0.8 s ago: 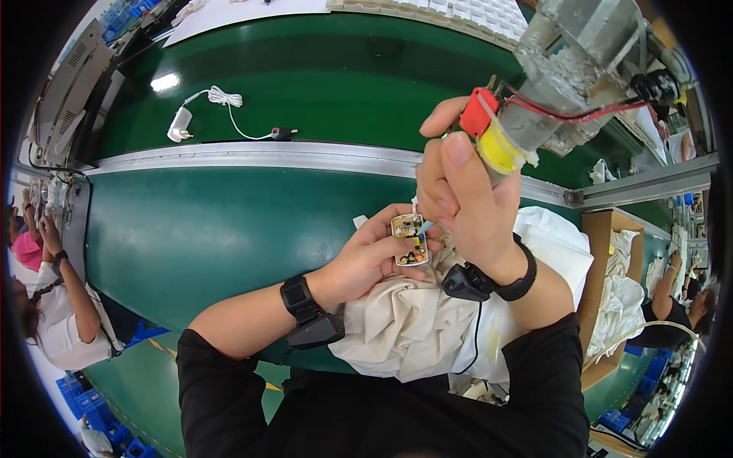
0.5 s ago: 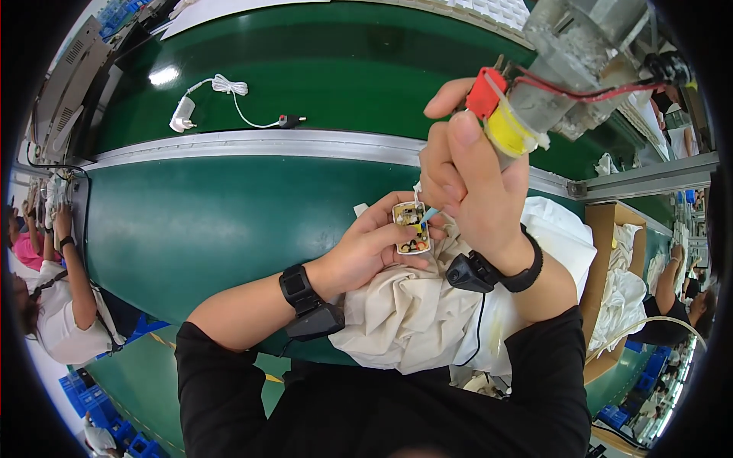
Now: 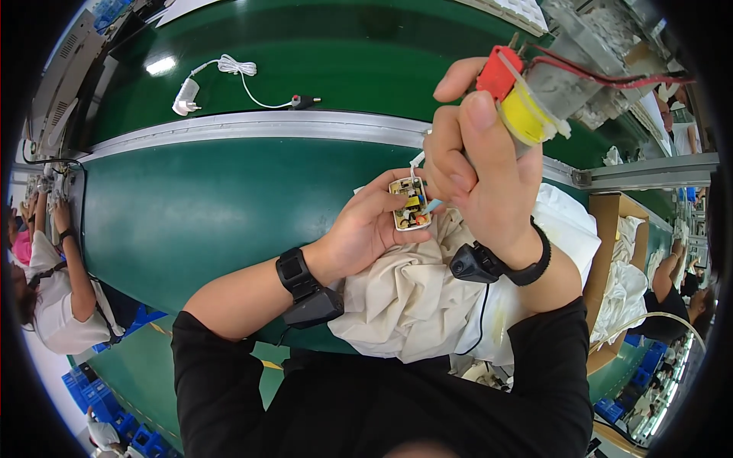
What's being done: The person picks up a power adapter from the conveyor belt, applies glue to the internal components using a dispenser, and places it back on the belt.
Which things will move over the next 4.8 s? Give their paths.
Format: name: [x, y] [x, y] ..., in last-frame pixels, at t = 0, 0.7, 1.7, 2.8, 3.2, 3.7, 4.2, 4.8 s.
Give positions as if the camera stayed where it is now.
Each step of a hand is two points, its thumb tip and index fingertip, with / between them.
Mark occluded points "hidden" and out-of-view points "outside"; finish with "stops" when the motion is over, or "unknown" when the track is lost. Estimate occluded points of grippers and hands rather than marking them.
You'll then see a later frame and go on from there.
glue dispenser with red switch and blue nozzle: [550, 92] [537, 79] [646, 107] [603, 48] [578, 11] outside outside outside
white power adapter with cable: [409, 204] [368, 209] [551, 5] hidden hidden hidden hidden hidden
white power adapter with cable: [186, 97] [186, 97] [186, 97] [186, 97] [186, 97] [186, 97] [186, 97] [223, 16]
left hand: [404, 193]/[426, 175] [382, 190]/[408, 174] [474, 79]/[478, 46] [357, 256]/[376, 217] [299, 300]/[277, 170] [325, 326]/[372, 291] [225, 161]/[215, 112] outside/[255, 7]
right hand: [479, 88]/[439, 87] [452, 77]/[408, 77] [573, 100]/[486, 67] [529, 27]/[448, 32] outside/[406, 16] outside/[325, 10] outside/[275, 8] outside/[309, 2]

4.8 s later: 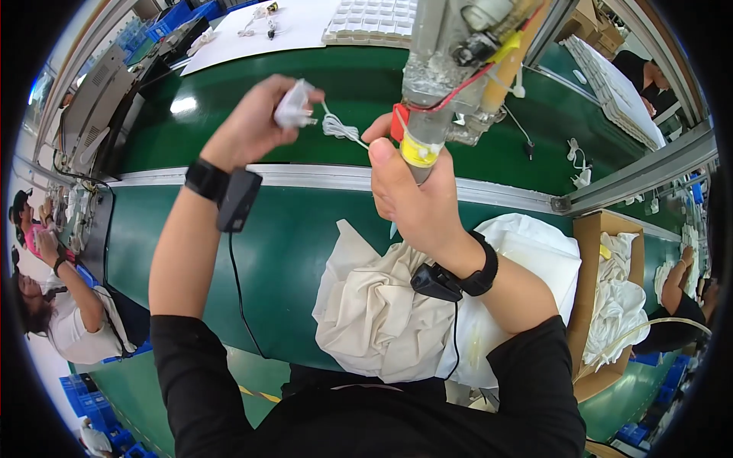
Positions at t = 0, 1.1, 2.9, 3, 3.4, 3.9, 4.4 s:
glue dispenser with red switch and blue nozzle: [426, 126] [478, 130] [459, 136] [458, 135] [461, 136] [446, 150] [439, 135]
white power adapter with cable: [294, 105] [402, 231] [389, 219] [388, 219] [392, 219] [392, 223] [386, 209]
left hand: [305, 89]/[313, 101] [410, 236]/[419, 211] [392, 219]/[406, 200] [391, 218]/[405, 199] [390, 212]/[408, 200] [388, 212]/[410, 204] [390, 204]/[409, 189]
right hand: [375, 144]/[367, 140] [436, 131]/[420, 134] [420, 142]/[404, 146] [419, 141]/[403, 145] [423, 140]/[403, 138] [406, 159]/[389, 152] [398, 151]/[383, 143]

